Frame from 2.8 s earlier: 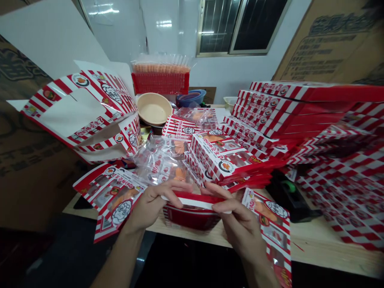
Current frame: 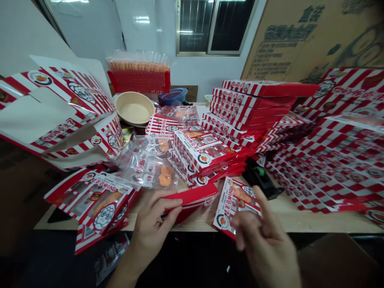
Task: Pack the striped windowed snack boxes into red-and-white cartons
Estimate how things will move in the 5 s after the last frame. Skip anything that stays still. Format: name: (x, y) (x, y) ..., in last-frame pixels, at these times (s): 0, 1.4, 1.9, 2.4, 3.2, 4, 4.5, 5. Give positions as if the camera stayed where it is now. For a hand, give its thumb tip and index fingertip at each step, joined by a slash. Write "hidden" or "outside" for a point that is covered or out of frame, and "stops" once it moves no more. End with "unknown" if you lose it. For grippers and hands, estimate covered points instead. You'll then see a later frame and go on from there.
red-and-white striped windowed snack box: (189, 203) (246, 209) stops
red-and-white striped windowed snack box: (103, 208) (102, 207) (124, 224) (176, 197) (178, 194) (175, 199) stops
left hand: (175, 209)/(181, 204) (84, 199)/(60, 204) (96, 207)/(95, 193) (128, 194)/(136, 182) (151, 199)/(154, 188) (158, 189)/(167, 199) (157, 195)/(167, 191) (158, 199)/(165, 197)

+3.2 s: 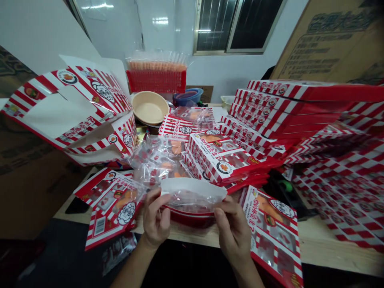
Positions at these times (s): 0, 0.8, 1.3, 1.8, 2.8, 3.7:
red-and-white striped windowed snack box: (192, 203) (188, 209) (185, 209) (188, 211) (203, 209) (207, 208)
left hand: (165, 207)/(168, 195) (174, 199)/(184, 213) (173, 205)/(184, 203) (173, 209)/(181, 208) (182, 207)/(179, 207) (190, 211)/(197, 208)
right hand: (217, 210)/(213, 212) (212, 216)/(206, 222) (206, 211)/(197, 207) (214, 222)/(204, 212) (319, 208)/(321, 209) (246, 226)/(239, 232)

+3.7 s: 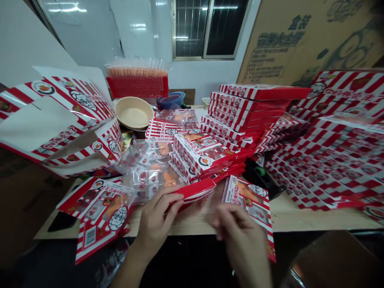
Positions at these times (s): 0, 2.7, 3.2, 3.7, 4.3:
red-and-white striped windowed snack box: (192, 198) (252, 206) stops
red-and-white striped windowed snack box: (97, 202) hidden hidden (166, 190) (167, 184)
clear plastic snack packet: (150, 178) (154, 198) (141, 152) (150, 146) (150, 146)
right hand: (222, 205)/(219, 212) (151, 203)/(144, 206) (137, 165)/(139, 152) (177, 195)/(191, 172) (183, 176)/(178, 169)

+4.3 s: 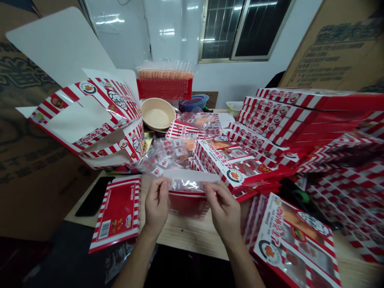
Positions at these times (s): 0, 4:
red-and-white striped windowed snack box: (188, 194) (233, 235)
left hand: (163, 184)/(166, 178) (215, 243)/(229, 235)
right hand: (208, 189)/(204, 180) (232, 228)/(236, 253)

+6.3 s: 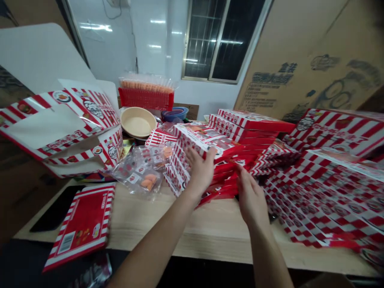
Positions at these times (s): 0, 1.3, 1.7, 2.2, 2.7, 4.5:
red-and-white striped windowed snack box: (83, 224) (136, 242) (158, 211) (152, 214) (151, 216) (179, 223)
left hand: (213, 145)/(189, 143) (119, 260)/(112, 236) (140, 211)/(133, 196) (137, 203)/(134, 181) (141, 218)/(148, 216) (161, 224)/(165, 224)
right hand: (245, 169)/(237, 164) (156, 226)/(163, 202) (181, 208)/(176, 206) (181, 205)/(177, 198) (168, 211)/(167, 204) (273, 222)/(274, 229)

